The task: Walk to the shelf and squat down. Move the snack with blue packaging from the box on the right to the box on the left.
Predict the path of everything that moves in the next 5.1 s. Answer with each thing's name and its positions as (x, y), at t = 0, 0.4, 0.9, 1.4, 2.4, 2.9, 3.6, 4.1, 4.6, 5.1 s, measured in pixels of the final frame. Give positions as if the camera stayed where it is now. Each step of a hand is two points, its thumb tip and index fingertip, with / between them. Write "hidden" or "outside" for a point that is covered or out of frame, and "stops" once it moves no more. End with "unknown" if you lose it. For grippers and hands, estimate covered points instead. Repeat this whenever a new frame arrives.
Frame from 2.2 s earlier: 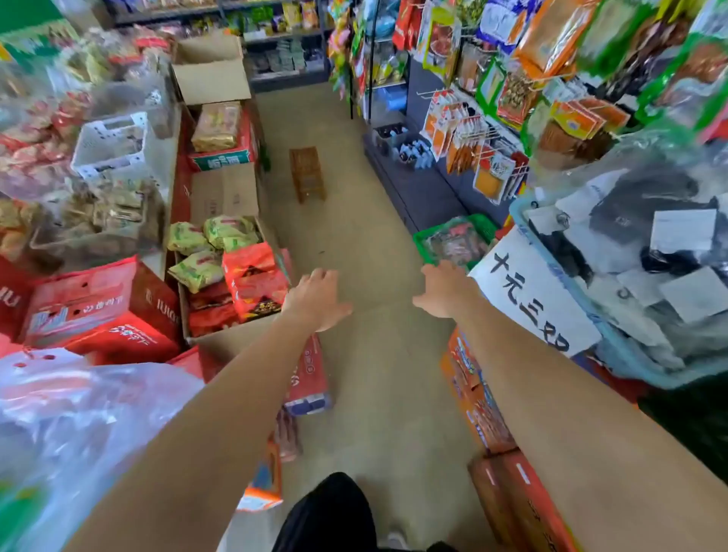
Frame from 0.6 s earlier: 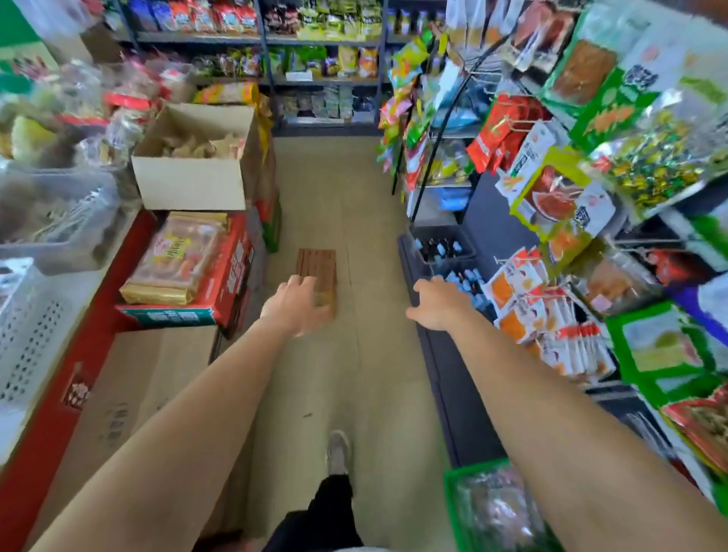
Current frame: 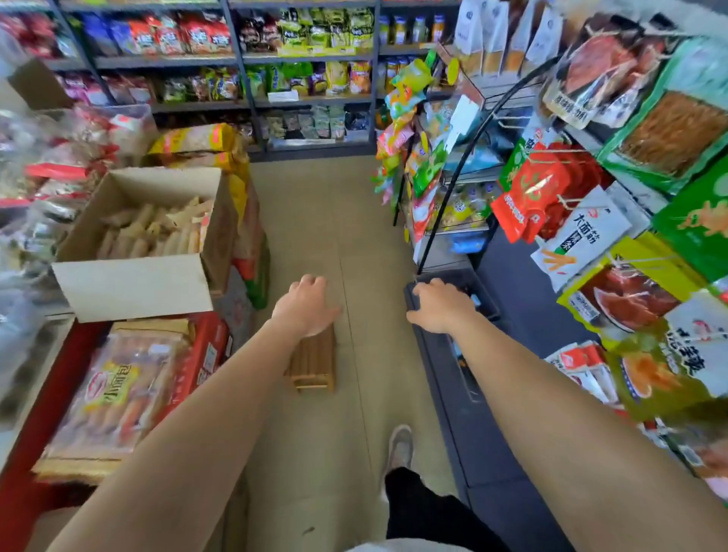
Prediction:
left hand: (337, 306)/(323, 278) (358, 211)/(342, 196) (332, 148)/(320, 142) (325, 108)/(318, 104) (370, 87)/(374, 83) (416, 107)/(428, 105) (461, 199)/(473, 196) (467, 271)/(477, 266) (456, 293)/(468, 286) (456, 309)/(468, 306)
right hand: (408, 315)/(418, 297) (410, 212)/(417, 202) (376, 142)/(382, 137) (361, 107)/(365, 106) (389, 84)/(396, 88) (423, 114)/(441, 121) (469, 219)/(485, 228) (474, 294)/(486, 299) (466, 312)/(479, 317) (467, 342)/(481, 347)

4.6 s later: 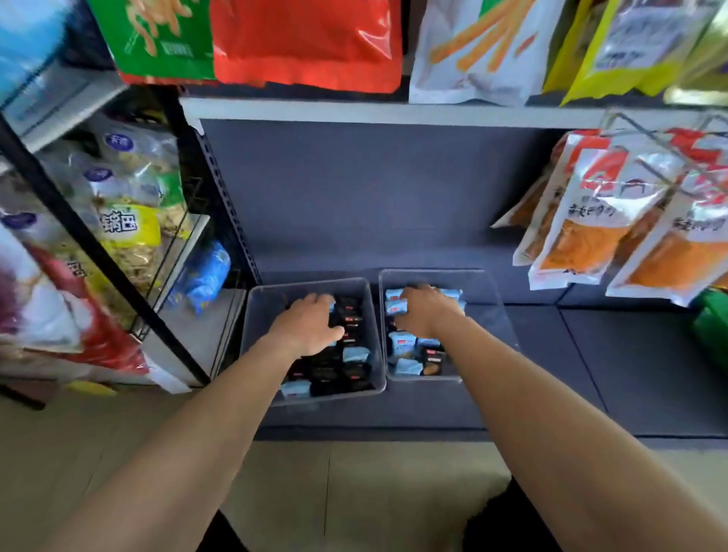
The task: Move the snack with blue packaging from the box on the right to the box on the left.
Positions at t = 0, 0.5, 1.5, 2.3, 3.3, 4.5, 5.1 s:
black snack packet: (432, 360) (432, 360) (432, 364) (423, 313) (387, 310) (353, 321) (381, 306)
light blue snack packet: (356, 355) (356, 355) (356, 355) (356, 355) (356, 350) (318, 336) (315, 324)
left hand: (342, 326)/(329, 296) (368, 342)/(362, 315) (405, 340)/(405, 325) (331, 324)/(330, 309) (354, 354)/(355, 337) (311, 327)/(315, 317) (354, 353)/(357, 340)
right hand: (396, 321)/(403, 303) (438, 345)/(443, 324) (433, 367)/(434, 349) (425, 315)/(421, 299) (390, 306)/(388, 300) (358, 322)/(357, 310) (385, 306)/(384, 292)

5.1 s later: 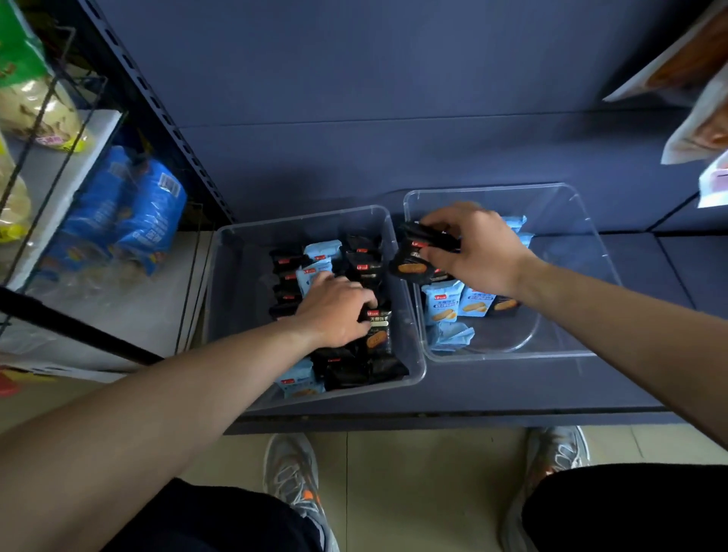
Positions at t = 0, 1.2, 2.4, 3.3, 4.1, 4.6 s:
black snack packet: (417, 252) (373, 310) hidden hidden hidden hidden
light blue snack packet: (314, 275) (314, 275) (316, 318) (517, 302) (477, 320) (477, 320)
black snack packet: (505, 304) (505, 304) (505, 304) hidden (515, 292) (527, 286)
left hand: (373, 321)/(376, 301) (353, 346)/(368, 324) (307, 322)/(304, 301) (453, 310)/(450, 295) (456, 306)/(457, 295) (457, 302)/(457, 292)
right hand: (423, 251)/(419, 228) (375, 315)/(369, 292) (313, 322)/(330, 303) (523, 306)/(517, 276) (525, 290)/(514, 271) (531, 291)/(525, 276)

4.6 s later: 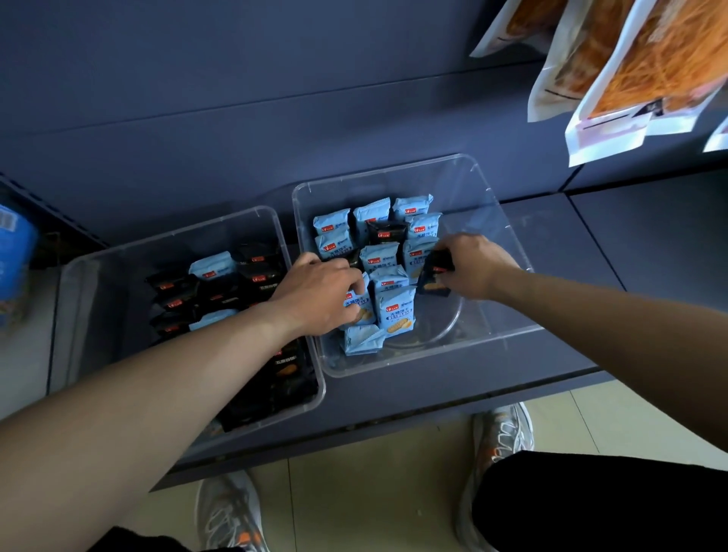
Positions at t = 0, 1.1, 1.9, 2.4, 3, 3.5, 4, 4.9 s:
black snack packet: (436, 271) (235, 299) (248, 297) (196, 300) (202, 320) hidden hidden hidden
light blue snack packet: (213, 319) (223, 322) (220, 316) (83, 309) (121, 297) (345, 221) (430, 266) hidden
left hand: (361, 302)/(363, 290) (222, 321)/(229, 296) (221, 323)/(226, 302) (81, 306)/(90, 282) (129, 293)/(130, 270) (263, 244)/(256, 222) (359, 273)/(355, 259) (357, 276)/(348, 253)
right hand: (441, 276)/(435, 260) (243, 309)/(240, 281) (252, 306)/(250, 277) (208, 303)/(209, 279) (200, 285)/(185, 248) (354, 224)/(356, 190) (434, 268)/(433, 247) (385, 282)/(379, 265)

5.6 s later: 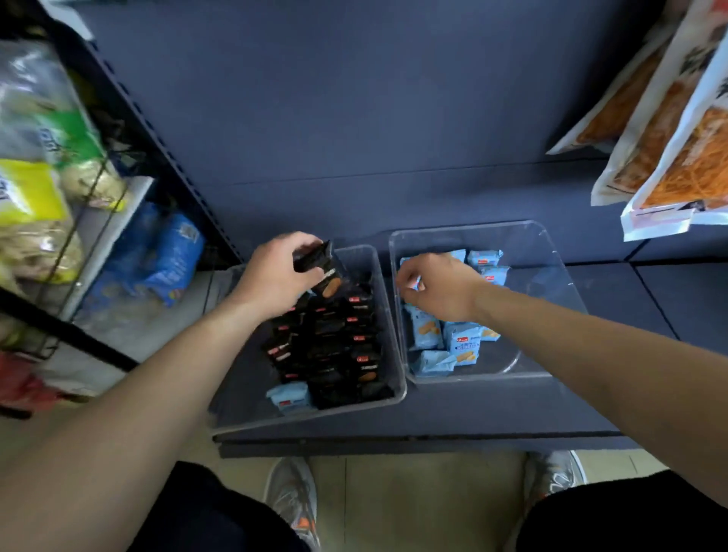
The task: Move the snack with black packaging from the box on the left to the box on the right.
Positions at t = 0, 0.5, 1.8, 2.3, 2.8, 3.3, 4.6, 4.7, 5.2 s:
black snack packet: (322, 273) (264, 309) (291, 263) (319, 276) (325, 291) hidden hidden hidden hidden
light blue snack packet: (320, 285) (320, 285) (364, 272) (364, 296) (370, 278) (506, 283) (373, 253) (360, 261) (370, 271)
left hand: (320, 272)/(321, 245) (259, 308)/(262, 283) (290, 262)/(289, 240) (315, 272)/(310, 262) (313, 276)/(316, 266) (412, 297)/(415, 284) (371, 261)/(361, 243) (359, 268)/(349, 249) (369, 278)/(361, 258)
right hand: (409, 287)/(400, 292) (337, 301)/(329, 284) (366, 267)/(365, 251) (363, 292)/(359, 274) (374, 273)/(370, 254) (513, 281)/(510, 261) (438, 290)/(437, 280) (428, 312)/(423, 293) (423, 345)/(414, 304)

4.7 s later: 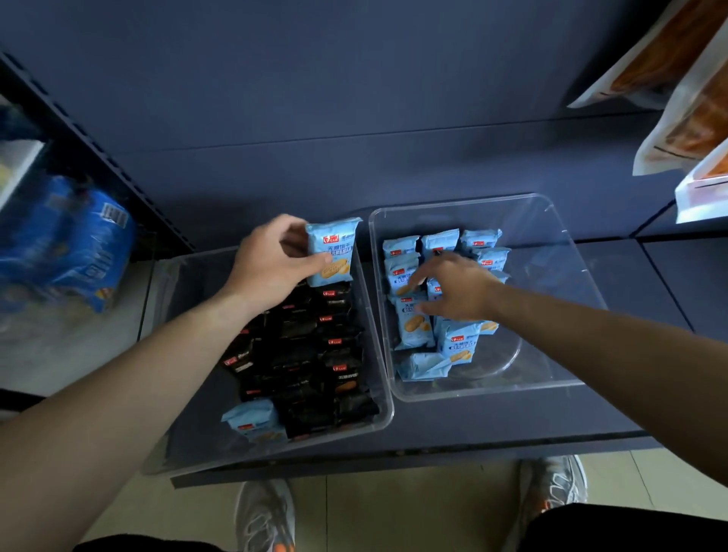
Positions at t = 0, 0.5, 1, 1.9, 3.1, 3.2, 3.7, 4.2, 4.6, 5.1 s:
light blue snack packet: (332, 250) (347, 263) (342, 257) (407, 292) (413, 291) (412, 290) (407, 287) stops
light blue snack packet: (413, 322) (413, 322) (413, 322) (452, 305) (421, 324) (426, 324) hidden hidden hidden (412, 315)
left hand: (330, 260)/(317, 236) (344, 273)/(332, 246) (340, 262)/(327, 239) (411, 299)/(409, 271) (421, 312)/(419, 294) (435, 330)/(432, 314) (432, 374)/(427, 342) (423, 340)/(412, 321) (427, 326)/(424, 308) (382, 265)/(379, 258)
right hand: (416, 308)/(410, 285) (411, 344)/(399, 294) (403, 334)/(397, 285) (451, 310)/(446, 277) (464, 331)/(457, 317) (461, 348)/(449, 322) (463, 349)/(456, 318) (455, 344)/(461, 313) (457, 296)/(465, 285) (449, 261)/(446, 251)

